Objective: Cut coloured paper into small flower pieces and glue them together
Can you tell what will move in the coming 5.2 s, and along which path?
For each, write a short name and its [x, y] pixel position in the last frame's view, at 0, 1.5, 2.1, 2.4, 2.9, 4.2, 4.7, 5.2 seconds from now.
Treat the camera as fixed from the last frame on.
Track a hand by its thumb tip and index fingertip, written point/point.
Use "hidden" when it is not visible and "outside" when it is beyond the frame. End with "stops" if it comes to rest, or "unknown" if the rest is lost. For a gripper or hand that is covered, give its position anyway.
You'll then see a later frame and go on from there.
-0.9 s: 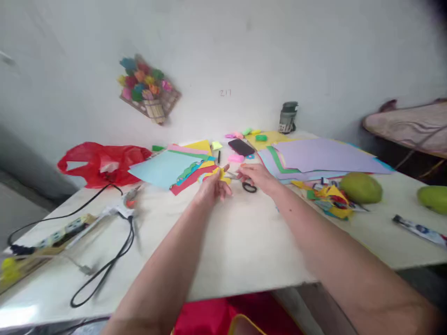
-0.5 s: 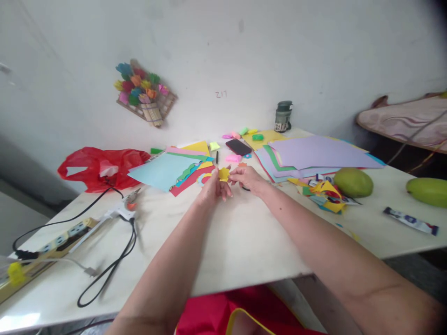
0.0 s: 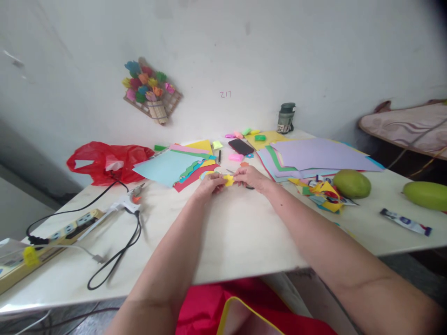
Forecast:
left hand: [228, 180]/[223, 181] [227, 181]/[223, 182] [226, 178]/[222, 180] [226, 177]/[223, 181] [216, 174]/[223, 177] [226, 178]/[224, 179] stops

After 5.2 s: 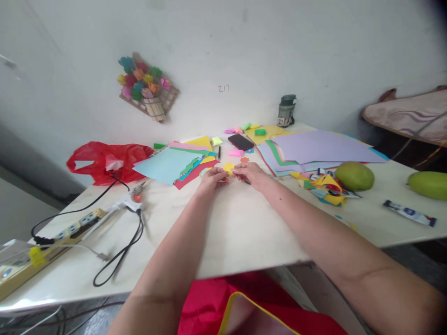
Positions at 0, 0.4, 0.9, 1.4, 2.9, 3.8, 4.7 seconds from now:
small yellow paper piece: [228, 168] [228, 169] [230, 170] [232, 188] [232, 186] stops
left hand: [228, 172]/[224, 173] [225, 171]/[222, 172] [226, 170]/[225, 174] [226, 189]/[223, 188] [221, 182]/[222, 175] [231, 189]/[226, 185] [231, 183]/[226, 181]
right hand: [231, 171]/[233, 170] [231, 170]/[232, 171] [233, 168]/[235, 169] [238, 167]/[240, 172] [239, 181]/[233, 178] [240, 179]/[233, 173] [234, 179]/[234, 180]

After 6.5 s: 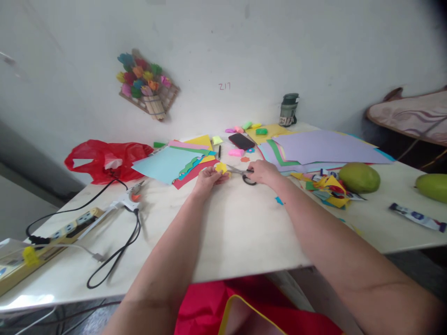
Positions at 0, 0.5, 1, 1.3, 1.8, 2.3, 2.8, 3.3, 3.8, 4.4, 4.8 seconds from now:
black-handled scissors: [243, 174] [246, 170] [250, 171] [247, 162] [243, 164] [240, 162] [237, 163] [240, 167] [235, 171] stops
left hand: [225, 171]/[218, 173] [223, 171]/[220, 171] [222, 170]/[220, 171] [223, 172]/[221, 172] [228, 178]/[226, 179] [229, 182]/[224, 176] [228, 174]/[223, 177] [220, 168]/[219, 172] [219, 167]/[218, 170] [220, 170]/[217, 173] [219, 169]/[216, 173]
right hand: [248, 174]/[248, 171] [255, 174]/[250, 169] [242, 170]/[248, 172] [240, 161]/[244, 164] [232, 170]/[237, 164] [235, 170]/[235, 160] [233, 171]/[234, 162] [231, 168]/[238, 173] [228, 174]/[236, 180] [226, 179]/[233, 182] [226, 177]/[232, 181]

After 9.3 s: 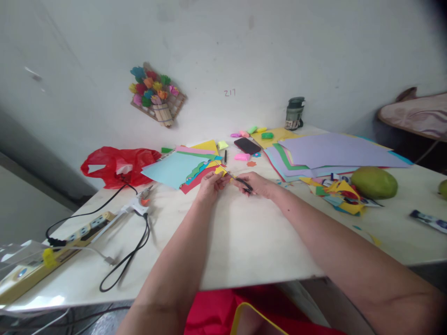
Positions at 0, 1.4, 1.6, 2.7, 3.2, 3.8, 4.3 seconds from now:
small yellow paper piece: [221, 169] [222, 171] [222, 171] [225, 173] [226, 174] [227, 174] [230, 178]
black-handled scissors: [238, 179] [238, 178] [238, 178] [239, 178] [240, 180] [240, 179] [243, 171]
left hand: [224, 172]/[222, 174] [226, 173]/[225, 175] [226, 173]/[225, 175] [225, 173]/[221, 176] [226, 175]/[221, 178] [227, 175]/[222, 179] [231, 178]/[225, 180]
right hand: [231, 184]/[239, 187] [232, 184]/[238, 187] [232, 183]/[236, 186] [232, 182]/[238, 187] [233, 183]/[239, 187] [231, 184]/[237, 186] [235, 181]/[237, 174]

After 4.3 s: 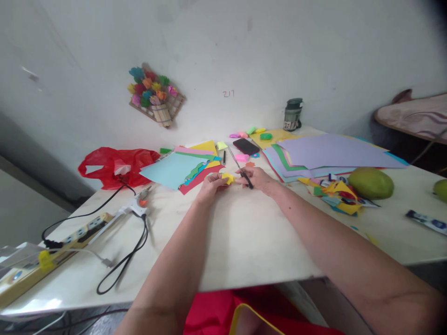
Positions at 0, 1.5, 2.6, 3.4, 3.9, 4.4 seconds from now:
right hand: [234, 182]/[236, 175] [236, 176]/[239, 168] stops

